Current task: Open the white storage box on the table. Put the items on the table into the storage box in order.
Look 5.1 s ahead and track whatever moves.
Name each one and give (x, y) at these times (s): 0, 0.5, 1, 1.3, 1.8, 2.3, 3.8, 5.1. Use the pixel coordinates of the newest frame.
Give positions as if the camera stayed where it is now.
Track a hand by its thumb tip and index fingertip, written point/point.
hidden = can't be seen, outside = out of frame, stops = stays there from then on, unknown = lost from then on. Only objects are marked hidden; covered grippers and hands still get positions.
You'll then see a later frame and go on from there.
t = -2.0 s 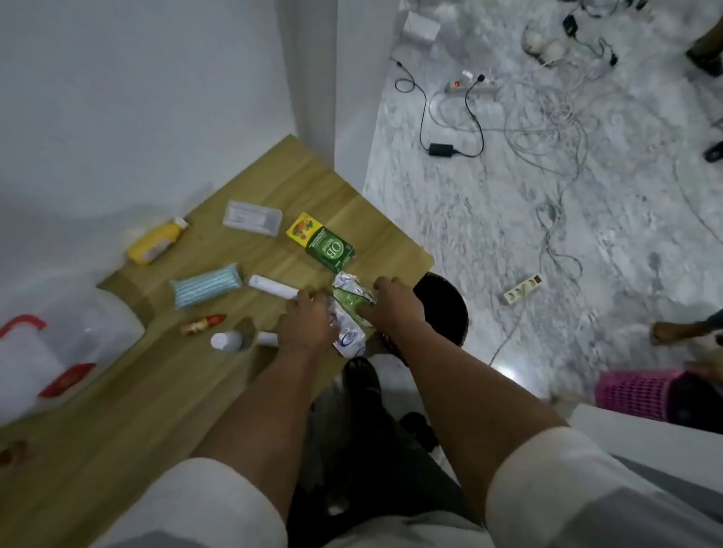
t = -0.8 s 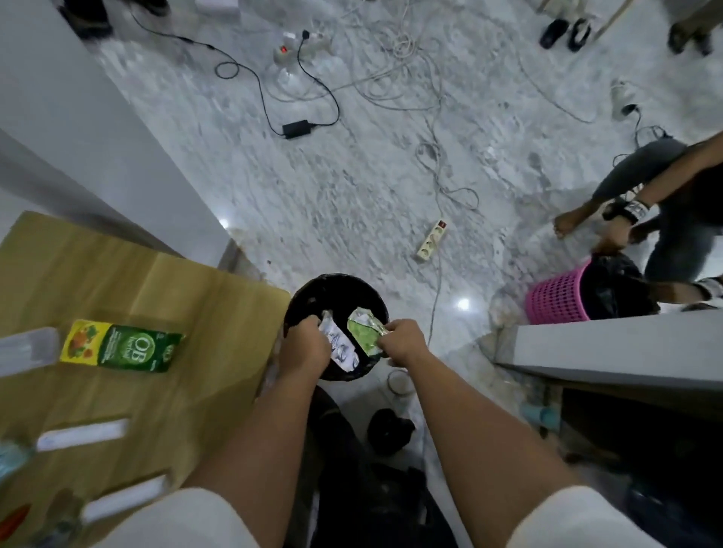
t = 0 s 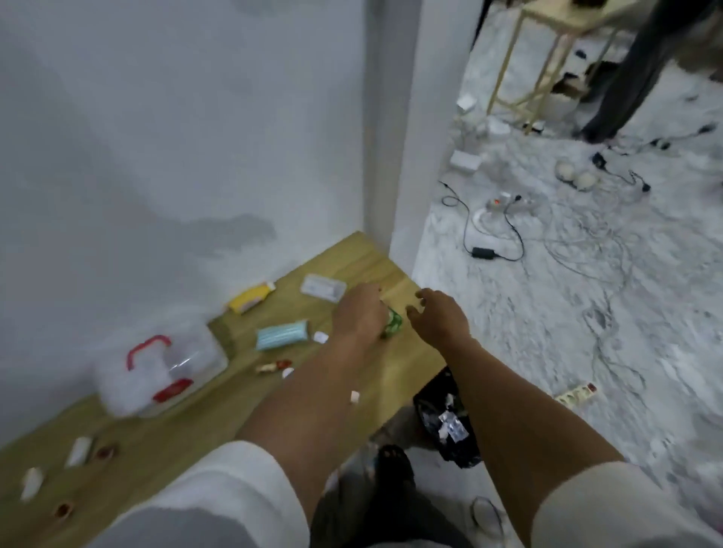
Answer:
white storage box with red handle: (160, 368) (160, 368) (171, 381) (197, 436) (200, 472) (200, 463) (211, 467) (218, 463)
green and yellow carton: (391, 322) (391, 322) (391, 322) (391, 322) (391, 322) (391, 322) (347, 311) (255, 372)
left hand: (380, 302)/(380, 300) (121, 388)/(97, 381) (123, 395)/(86, 394) (150, 456)/(117, 452) (169, 492)/(121, 486) (166, 493)/(117, 486) (213, 508)/(154, 475) (219, 502)/(162, 474)
right hand: (408, 309)/(418, 297) (164, 346)/(194, 319) (170, 358)/(199, 325) (191, 431)/(215, 384) (215, 500)/(211, 455) (224, 488)/(206, 469) (353, 334)/(355, 316) (288, 393)/(279, 356)

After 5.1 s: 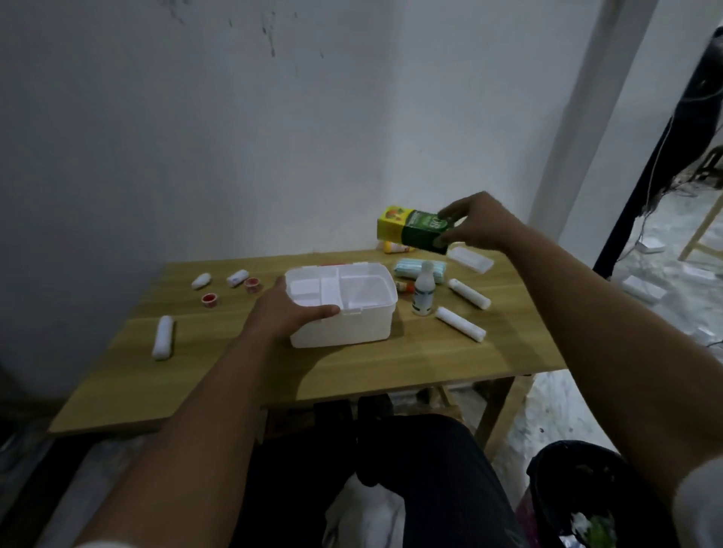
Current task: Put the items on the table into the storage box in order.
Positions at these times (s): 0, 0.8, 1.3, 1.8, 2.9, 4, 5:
green and yellow carton: (415, 228) (350, 294) (343, 298) (340, 296) (348, 297) stops
clear plastic case: (470, 259) (470, 259) (470, 259) (470, 259) (463, 254) (361, 288) (342, 292)
left hand: (338, 307)/(305, 275) (316, 322)/(294, 273) (316, 319)/(295, 267) (317, 315)/(293, 264) (322, 310)/(300, 263) (314, 321)/(290, 275) (309, 320)/(285, 271)
right hand: (439, 246)/(442, 219) (360, 305)/(352, 282) (347, 306)/(342, 295) (338, 304)/(347, 295) (474, 269)/(477, 259) (382, 291)/(373, 270) (334, 301)/(335, 291)

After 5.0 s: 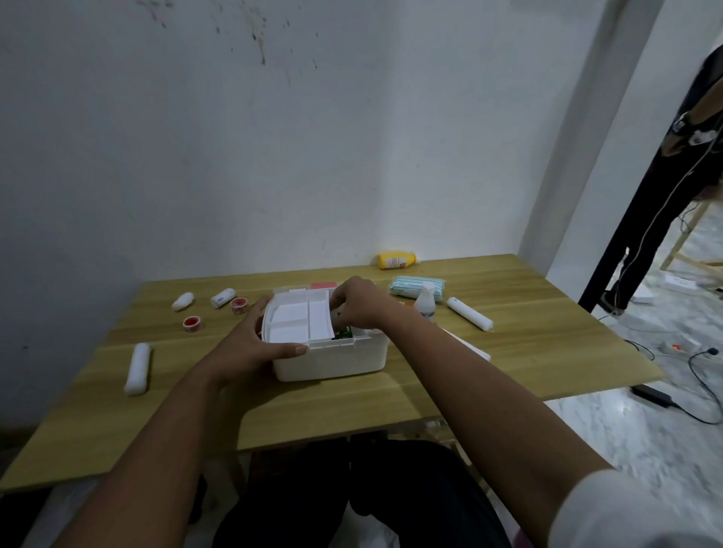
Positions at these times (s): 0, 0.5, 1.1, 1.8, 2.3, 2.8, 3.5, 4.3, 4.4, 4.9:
white storage box with red handle: (325, 334) (328, 332) (329, 330) (328, 325) (329, 319) (330, 320) (332, 328) stops
pack of blue face masks: (416, 288) (416, 288) (416, 288) (416, 288) (417, 283) (408, 238) (349, 328) hidden hidden hidden
small white-capped clear bottle: (425, 303) (425, 303) (425, 303) (425, 303) (425, 303) (425, 303) (425, 303) (425, 303) (425, 313) (386, 261)
left hand: (304, 351)/(276, 294) (314, 339)/(288, 287) (309, 341)/(288, 291) (308, 336)/(291, 287) (308, 329)/(287, 281) (309, 329)/(295, 281) (314, 339)/(290, 289) stops
right hand: (330, 327)/(331, 314) (370, 276)/(369, 262) (459, 279)/(455, 274) (455, 297)/(448, 287) (430, 297)/(429, 278) (429, 252)/(426, 235) (364, 329)/(362, 322) (417, 290)/(424, 275) (424, 304)/(428, 286) (394, 249)/(397, 239)

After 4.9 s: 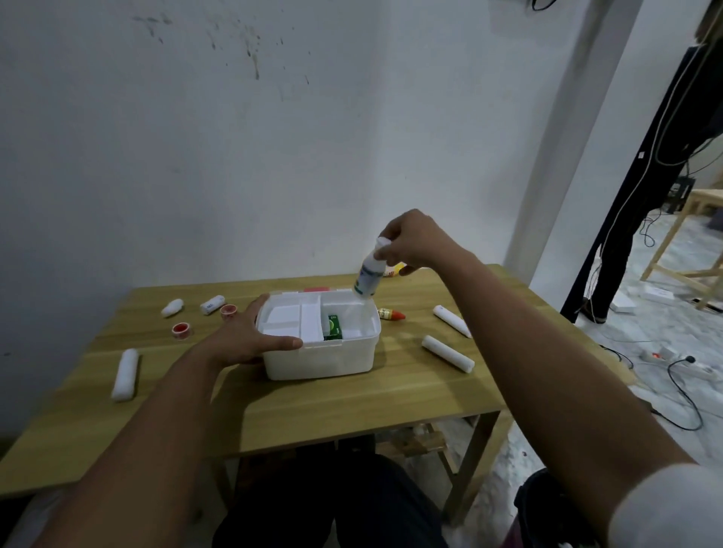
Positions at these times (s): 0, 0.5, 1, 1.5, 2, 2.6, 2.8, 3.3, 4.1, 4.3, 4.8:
white storage box with red handle: (320, 334) (319, 333) (319, 324) (322, 314) (326, 324) (329, 340) stops
small white-capped clear bottle: (372, 269) (349, 315) (354, 305) stops
yellow bottle: (395, 270) (395, 270) (395, 270) (374, 272) (380, 247) (362, 320) stops
small red-capped bottle: (391, 315) (391, 315) (391, 315) (391, 315) (391, 315) (391, 315) (391, 315) (391, 315) (363, 261) (347, 309) (354, 329)
left hand: (300, 344)/(282, 297) (301, 340)/(283, 294) (299, 334)/(285, 285) (305, 324)/(295, 280) (312, 331)/(291, 290) (312, 346)/(290, 303) (310, 346)/(289, 303) (307, 342)/(291, 298) stops
right hand: (381, 258)/(383, 248) (341, 307)/(351, 292) (391, 276)/(388, 259) (387, 283)/(391, 276) (392, 230)/(390, 226) (362, 310)/(358, 293) (363, 322)/(358, 304) (389, 284)/(384, 283) (368, 256)/(369, 247) (346, 302)/(344, 291) (356, 313)/(348, 303)

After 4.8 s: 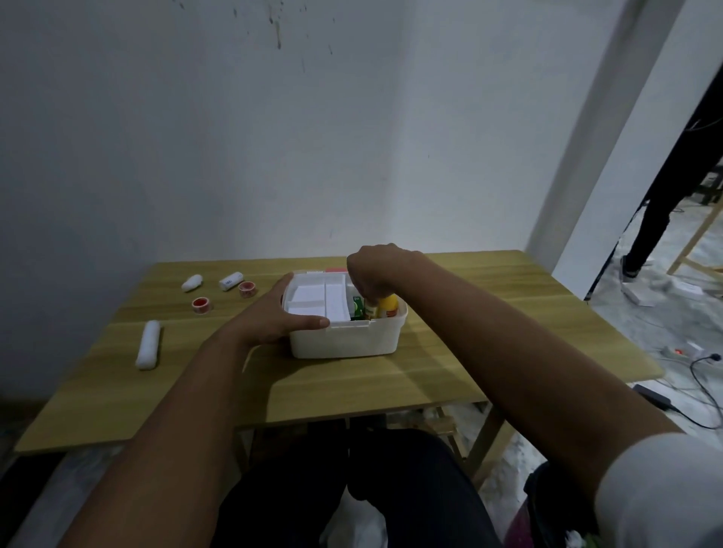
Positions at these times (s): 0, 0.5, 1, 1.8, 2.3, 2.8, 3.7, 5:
long white bandage roll: (468, 301) (468, 301) (468, 301) (472, 306) (465, 310) (410, 273) (399, 310) hidden
long white bandage roll: (457, 336) (457, 336) (464, 336) (460, 313) (453, 314) (393, 277) (381, 307) hidden
left hand: (325, 319)/(306, 274) (324, 318)/(308, 275) (329, 320)/(314, 280) (325, 319)/(311, 275) (324, 319)/(310, 274) (330, 322)/(311, 279) (331, 323)/(309, 279) (244, 290)/(243, 283)
right hand: (373, 293)/(366, 282) (372, 266)/(368, 263) (454, 340)/(459, 298) (448, 296)/(469, 297) (441, 307)/(458, 301) (389, 260)/(409, 257) (370, 299)/(394, 284) (367, 301)/(380, 269)

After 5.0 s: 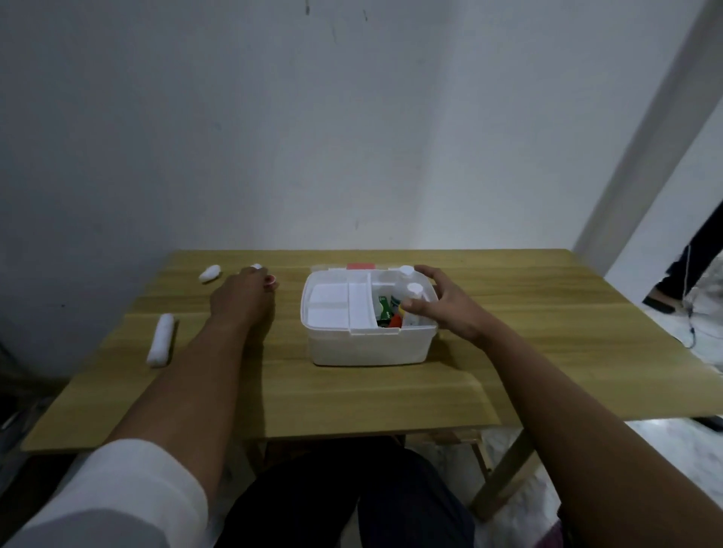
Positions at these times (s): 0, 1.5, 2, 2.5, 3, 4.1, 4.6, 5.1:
white storage box with red handle: (369, 316) (371, 317) (373, 318) (373, 319) (374, 317) (355, 293) (357, 311) (359, 315)
red and white tape roll: (271, 282) (291, 301) (309, 264) (336, 300) (326, 301) stops
small labeled gauze roll: (256, 268) (256, 268) (256, 268) (256, 268) hidden (265, 256) (323, 283) (325, 288)
left hand: (265, 285)/(265, 276) (292, 299)/(286, 313) (324, 268)/(313, 260) (339, 301)/(325, 315) (282, 265)/(274, 255) (270, 255)/(263, 255) (319, 281)/(311, 277) (222, 285)/(219, 279)
right hand: (400, 306)/(414, 269) (401, 334)/(417, 274) (404, 331)/(424, 274) (403, 329)/(425, 273) (401, 326)/(422, 270) (386, 303)/(397, 254) (389, 323)/(405, 267) (386, 323)/(408, 269)

